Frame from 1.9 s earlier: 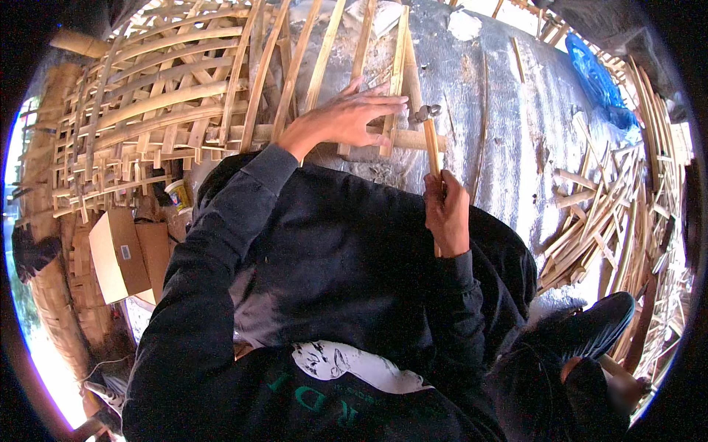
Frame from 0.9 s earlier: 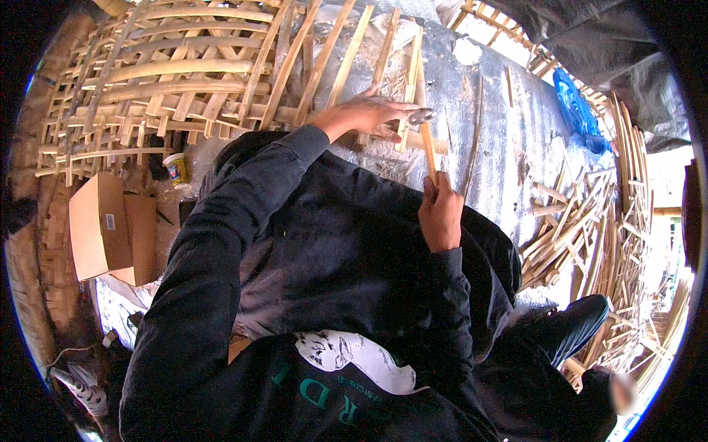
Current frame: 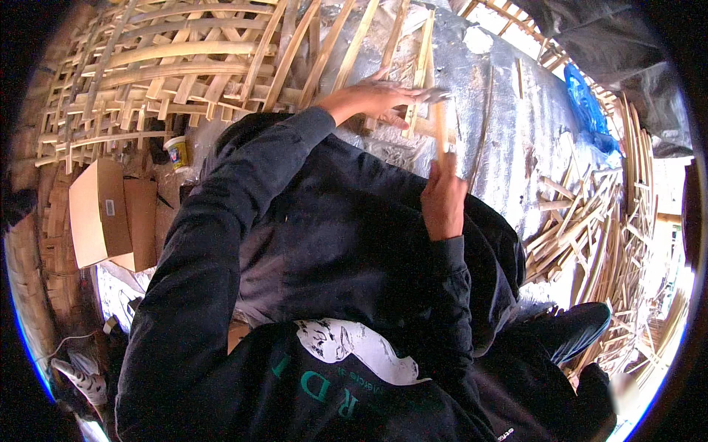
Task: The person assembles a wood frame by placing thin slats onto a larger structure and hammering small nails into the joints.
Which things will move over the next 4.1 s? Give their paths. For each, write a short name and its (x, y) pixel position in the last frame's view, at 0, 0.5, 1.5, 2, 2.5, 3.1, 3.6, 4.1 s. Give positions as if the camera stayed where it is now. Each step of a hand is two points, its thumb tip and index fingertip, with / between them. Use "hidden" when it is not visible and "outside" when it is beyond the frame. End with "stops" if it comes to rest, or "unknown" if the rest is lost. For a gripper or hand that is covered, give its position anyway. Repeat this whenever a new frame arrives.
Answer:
hammer with wooden handle: (441, 139) (440, 148) (469, 155) (470, 153) (472, 163) (444, 175) (450, 174) (445, 172)
left hand: (405, 132)/(419, 98) (408, 126)/(426, 89) (403, 104)/(413, 92) (404, 96)/(412, 83) (426, 160)/(428, 133) (418, 196)/(415, 187) (427, 186)/(426, 183) (430, 180)/(420, 186)
right hand: (439, 163)/(447, 162) (436, 168)/(440, 172) (462, 159)/(459, 170) (458, 159)/(456, 171) (459, 167)/(457, 199) (428, 187)/(424, 198) (436, 182)/(432, 197) (435, 182)/(431, 197)

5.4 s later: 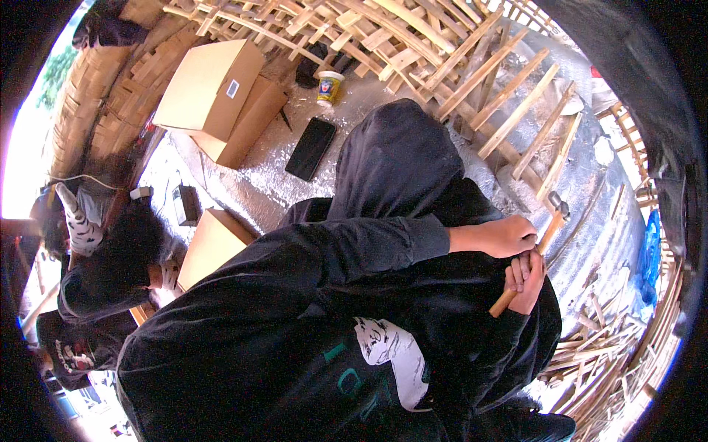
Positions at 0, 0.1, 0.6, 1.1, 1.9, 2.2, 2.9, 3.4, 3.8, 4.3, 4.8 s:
left hand: (535, 241)/(525, 242) (534, 238)/(524, 239) (535, 238)/(521, 252) (532, 240)/(522, 239) (530, 244)/(523, 244) (528, 244)/(521, 243) (530, 243)/(518, 243) (528, 241)/(518, 241) (525, 240)/(513, 238) (522, 238)/(514, 238) (517, 234)/(515, 233)
right hand: (537, 248)/(529, 254) (534, 245)/(526, 251) (537, 242)/(528, 256) (534, 241)/(529, 255) (536, 241)/(528, 251) (536, 242)/(527, 252) (533, 242)/(524, 249) (532, 241)/(525, 250) (530, 240)/(524, 246) stops

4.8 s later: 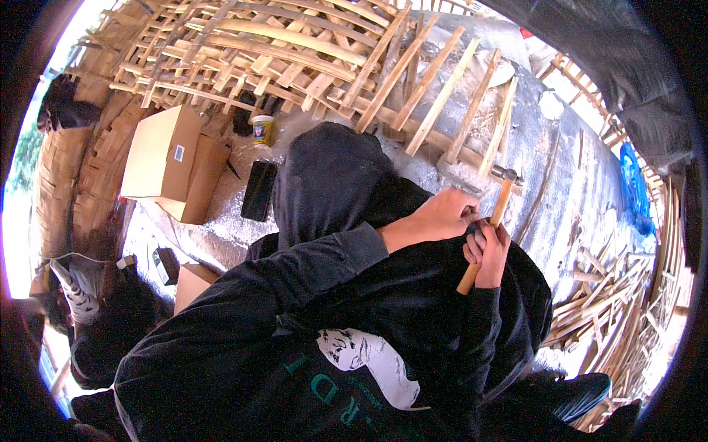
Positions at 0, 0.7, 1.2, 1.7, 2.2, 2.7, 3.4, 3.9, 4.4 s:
hammer with wooden handle: (496, 217) (498, 216) (496, 217) (506, 218) (515, 213) (502, 210) stops
left hand: (472, 217)/(471, 216) (476, 218)/(474, 214) (477, 216)/(475, 210) (451, 221)/(446, 213) (429, 233)/(426, 218) (419, 241)/(415, 225) (423, 242)/(418, 226) (429, 246)/(427, 230) (444, 240)/(438, 225)
right hand: (484, 220)/(481, 223) (484, 219)/(483, 225) (484, 218)/(483, 222) (494, 214)/(496, 226) (502, 210)/(505, 223) (490, 208)/(492, 219) (488, 215)/(491, 226) (484, 218)/(487, 225) (484, 218)/(487, 221)

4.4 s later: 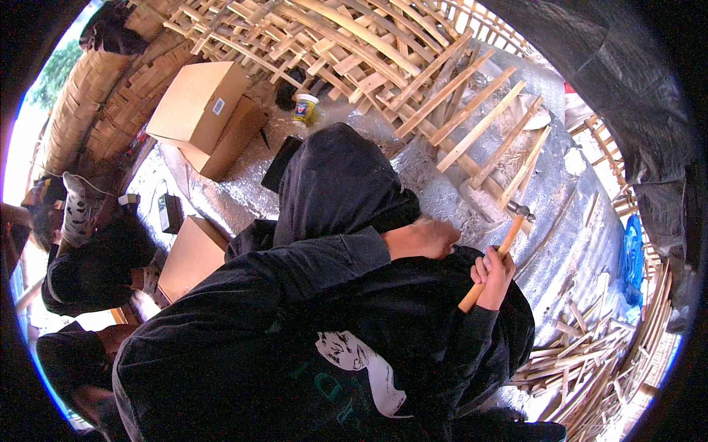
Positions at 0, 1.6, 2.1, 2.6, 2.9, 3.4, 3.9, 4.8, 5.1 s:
hammer with wooden handle: (506, 244) (500, 243) (504, 245) (506, 245) (501, 241) (501, 241) (500, 245) (498, 242) (493, 232)
left hand: (448, 258)/(445, 244) (477, 240)/(481, 236) (476, 242)/(481, 237) (477, 245)/(482, 238) (476, 245)/(484, 238) (457, 186)/(466, 176) (330, 65)/(332, 81) (273, 126)/(285, 132) (264, 135)/(278, 140)
right hand: (491, 246)/(492, 250) (485, 245)/(487, 251) (486, 248)/(488, 251) (487, 251)/(490, 251) (482, 250)/(487, 250) (483, 246)/(487, 251) (482, 244)/(484, 249) (483, 244)/(484, 250) (481, 235)/(480, 241)

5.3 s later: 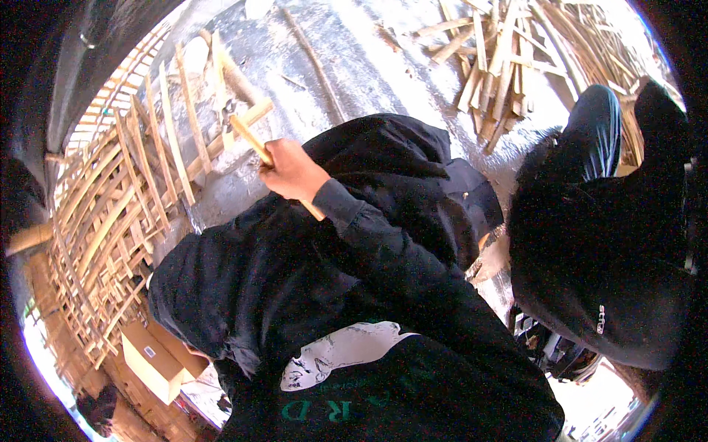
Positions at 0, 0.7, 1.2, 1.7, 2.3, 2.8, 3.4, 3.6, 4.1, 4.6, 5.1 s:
hammer with wooden handle: (261, 152) (260, 147) (259, 141) (268, 139) (271, 132) (287, 128) stops
thin pale bamboo slat: (219, 86) (219, 86) (219, 86) (219, 86) (219, 86) (219, 86) (224, 88) (219, 81) (207, 91) stops
left hand: (173, 327)/(178, 313) (158, 210)/(151, 218) (171, 192)/(159, 204) (178, 188)/(174, 194) (177, 182)/(176, 178) (238, 123)/(228, 107) (243, 113)/(236, 98) (236, 110)/(229, 96) (244, 118)/(227, 104) (239, 126)/(225, 107) (250, 144)/(227, 107)
right hand: (263, 168)/(269, 169) (261, 160)/(267, 157) (256, 161)/(264, 164) (265, 163)/(273, 165) (272, 155)/(283, 156) (284, 151)/(293, 152) stops

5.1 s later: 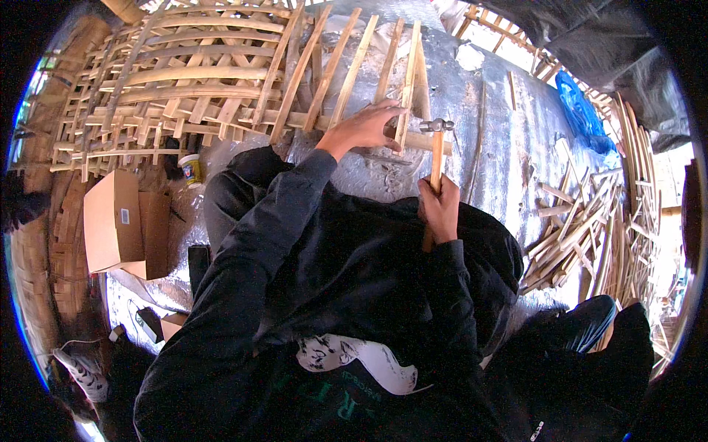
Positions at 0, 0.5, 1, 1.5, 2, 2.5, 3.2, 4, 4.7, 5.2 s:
hammer with wooden handle: (436, 170) (431, 138) (416, 147) (430, 145) (421, 150) (428, 154) (467, 146) (468, 132) (468, 121) (472, 121)
left hand: (399, 153)/(405, 109) (402, 131)/(403, 107) (394, 156)/(396, 144) (382, 129)/(375, 117) (384, 120)/(372, 108) (388, 117)/(380, 107) (303, 96)/(294, 85) (291, 93)/(280, 80) (294, 84)/(287, 72) (327, 90)/(319, 85)
right hand: (420, 183)/(424, 190) (415, 150)/(417, 159) (403, 162)/(404, 164) (413, 158)/(417, 166) (410, 160)/(417, 169) (417, 164)/(424, 172) (451, 144)/(458, 158) (452, 137)/(461, 145) (454, 124)/(463, 131) (459, 123)/(466, 135)

